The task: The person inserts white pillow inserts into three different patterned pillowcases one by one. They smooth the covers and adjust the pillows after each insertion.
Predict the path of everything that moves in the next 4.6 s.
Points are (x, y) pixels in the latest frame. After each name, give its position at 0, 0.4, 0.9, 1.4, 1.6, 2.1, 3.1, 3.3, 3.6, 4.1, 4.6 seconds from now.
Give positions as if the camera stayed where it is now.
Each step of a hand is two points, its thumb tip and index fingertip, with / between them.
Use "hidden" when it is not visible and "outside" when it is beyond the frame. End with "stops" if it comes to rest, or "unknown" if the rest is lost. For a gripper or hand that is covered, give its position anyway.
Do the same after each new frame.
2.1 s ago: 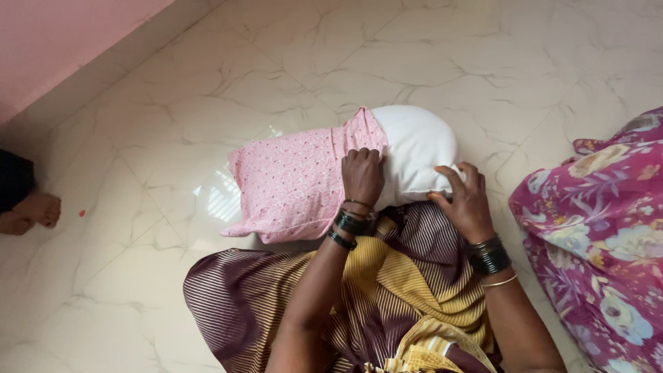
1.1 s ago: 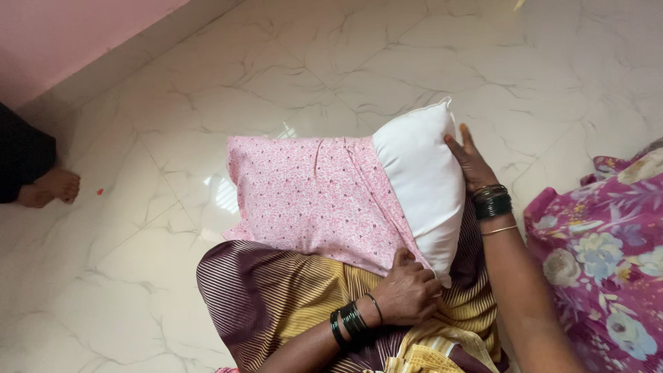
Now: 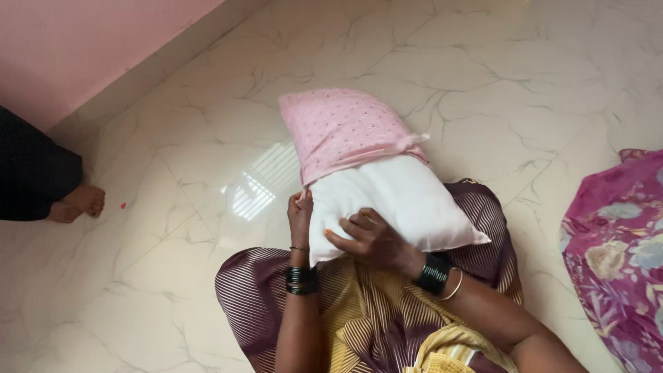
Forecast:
pink patterned pillowcase: (344, 130) (343, 118) (327, 121) (322, 117) (322, 117) (330, 110) (344, 156) (343, 153) (346, 150) (347, 141) (307, 180)
white pillow insert: (388, 199) (395, 184) (366, 190) (324, 192) (332, 194) (348, 203) hidden hidden hidden (412, 200) (398, 217)
left hand: (309, 191)/(308, 193) (313, 192)/(318, 202) (313, 212)/(305, 206) (356, 202)/(355, 182) (345, 201)/(335, 186) (352, 215)/(333, 181) (345, 221)/(334, 201) (351, 216)/(342, 196) (358, 213)/(350, 195) (377, 229)/(374, 215) (389, 258)/(388, 251)
right hand: (340, 242)/(322, 231) (333, 221)/(328, 186) (355, 176)/(353, 171) (373, 171)/(370, 163) (370, 171)/(383, 149) (359, 166)/(352, 152) (298, 249)/(287, 226) (335, 249)/(327, 204) (348, 212)/(354, 207) (307, 250)/(310, 248) (384, 194)/(387, 191)

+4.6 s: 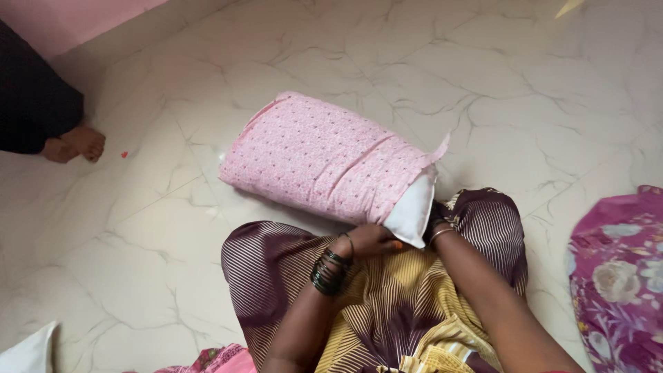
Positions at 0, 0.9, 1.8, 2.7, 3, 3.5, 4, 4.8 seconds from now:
pink patterned pillowcase: (326, 157) (332, 161) (339, 168) (348, 170) (342, 166) (350, 131) (359, 104) (361, 116)
white pillow insert: (412, 209) (440, 179) (440, 183) (439, 167) (438, 162) (433, 155) (416, 170) (454, 190)
left hand: (396, 248)/(395, 242) (372, 218)/(372, 216) (320, 147)/(307, 124) (325, 180)/(311, 160) (333, 185)/(308, 162) (338, 163)/(333, 125) (354, 192)/(341, 180) (403, 217)/(394, 226)
right hand: (402, 185)/(405, 182) (394, 170)/(396, 161) (386, 189)/(381, 185) (431, 148)/(445, 150) (405, 166)/(417, 169) (403, 161)/(399, 156) (375, 207)/(360, 186) (360, 165)/(362, 153)

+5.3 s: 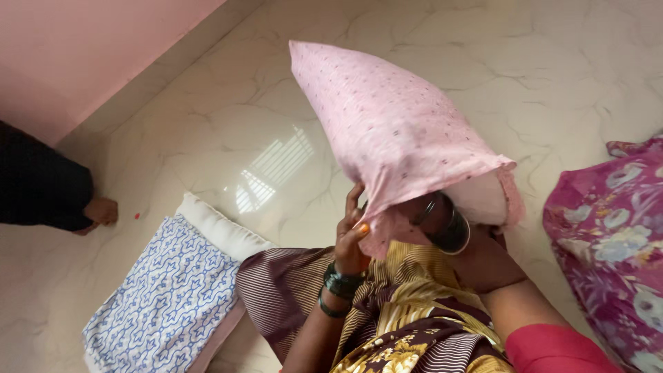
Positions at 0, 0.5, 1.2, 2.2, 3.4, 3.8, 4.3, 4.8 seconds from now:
pink patterned pillowcase: (394, 130) (410, 162) (412, 171) (401, 151) (432, 140) (429, 148) (394, 182) (390, 182)
white pillow insert: (479, 197) (452, 237) (469, 253) (453, 208) (459, 194) (454, 201) (449, 227) (429, 240)
left hand: (365, 229)/(367, 229) (348, 247)/(332, 230) (439, 247)/(466, 230) (430, 213)/(448, 195) (422, 213)/(434, 187) (363, 213)/(358, 195) (353, 278)/(353, 273) (347, 282)/(344, 274)
right hand: (379, 183)/(382, 170) (353, 264)/(352, 247) (507, 251)/(502, 243) (465, 229)/(477, 219) (533, 191)/(536, 162) (535, 192)/(534, 185) (514, 207)/(508, 195) (509, 174)/(507, 173)

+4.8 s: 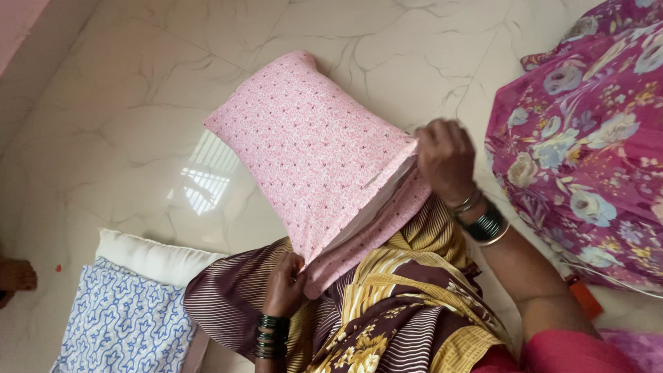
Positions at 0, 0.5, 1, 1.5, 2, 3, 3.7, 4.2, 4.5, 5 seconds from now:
pink patterned pillowcase: (316, 166) (317, 156) (320, 149) (317, 153) (317, 158) (320, 158) (320, 158) (319, 159) (311, 152) (313, 152)
white pillow insert: (368, 212) (369, 210) (350, 215) hidden hidden hidden hidden hidden hidden hidden
left hand: (303, 274)/(298, 268) (357, 255)/(354, 238) (332, 258)/(320, 246) (320, 248)/(307, 238) (300, 239)/(295, 246) (302, 236)/(299, 241) (299, 227)/(299, 235) (297, 222)/(284, 219) (335, 195)/(321, 170) (297, 209)/(266, 197)
right hand: (423, 130)/(422, 129) (429, 183)/(428, 177) (422, 177)/(422, 168) (426, 149)/(421, 145) (413, 147)/(410, 147) (403, 151)/(410, 153) (412, 124)/(410, 120) (420, 123)/(429, 119) (329, 195)/(327, 167) (401, 129)/(400, 121)

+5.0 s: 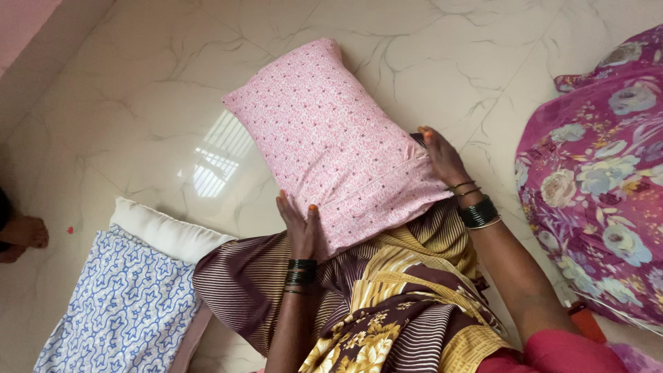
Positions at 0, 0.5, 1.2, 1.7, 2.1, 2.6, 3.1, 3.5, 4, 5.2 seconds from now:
pink patterned pillowcase: (331, 150) (326, 149) (332, 168) (326, 169) (332, 162) (302, 128) (326, 175) (330, 168) (335, 178) (332, 178)
left hand: (312, 206)/(281, 191) (307, 220)/(292, 204) (275, 219)/(297, 204) (278, 205)/(294, 197) (292, 193)/(293, 187) (301, 205)/(301, 198) (295, 223)/(276, 215) (315, 220)/(314, 220) (336, 212)/(330, 192) (240, 172)/(220, 181)
right hand: (425, 136)/(423, 128) (325, 169)/(339, 126) (293, 142)/(296, 119) (288, 233)/(277, 217) (417, 106)/(414, 111) (297, 116)/(298, 91) (378, 180)/(366, 178) (374, 204)/(362, 182) (372, 239)/(370, 239) (384, 146)/(407, 122)

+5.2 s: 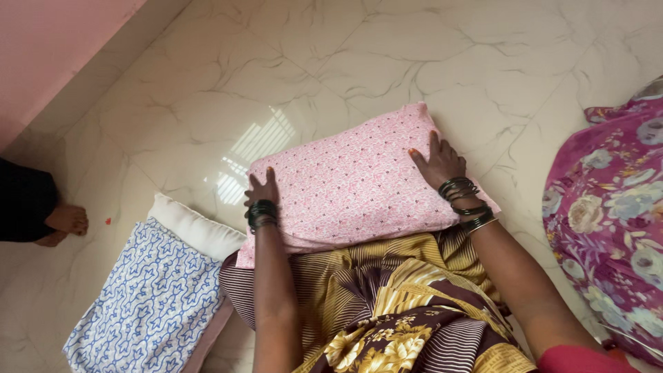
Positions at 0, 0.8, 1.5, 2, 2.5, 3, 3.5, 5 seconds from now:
pink patterned pillowcase: (357, 181) (320, 150) (326, 147) (326, 147) (326, 147) (326, 147) (324, 149) (321, 134)
left hand: (270, 169)/(250, 176) (258, 185)/(239, 188) (285, 182)/(266, 166) (290, 185)/(259, 174) (304, 203)/(254, 180) (305, 204)/(257, 181) (263, 187)/(242, 200) (260, 186)/(242, 176)
right hand: (411, 152)/(435, 131) (397, 123)/(390, 103) (299, 176)/(299, 152) (378, 128)/(401, 112) (356, 138)/(369, 114) (350, 137)/(357, 116) (396, 120)/(405, 123) (417, 111)/(420, 101)

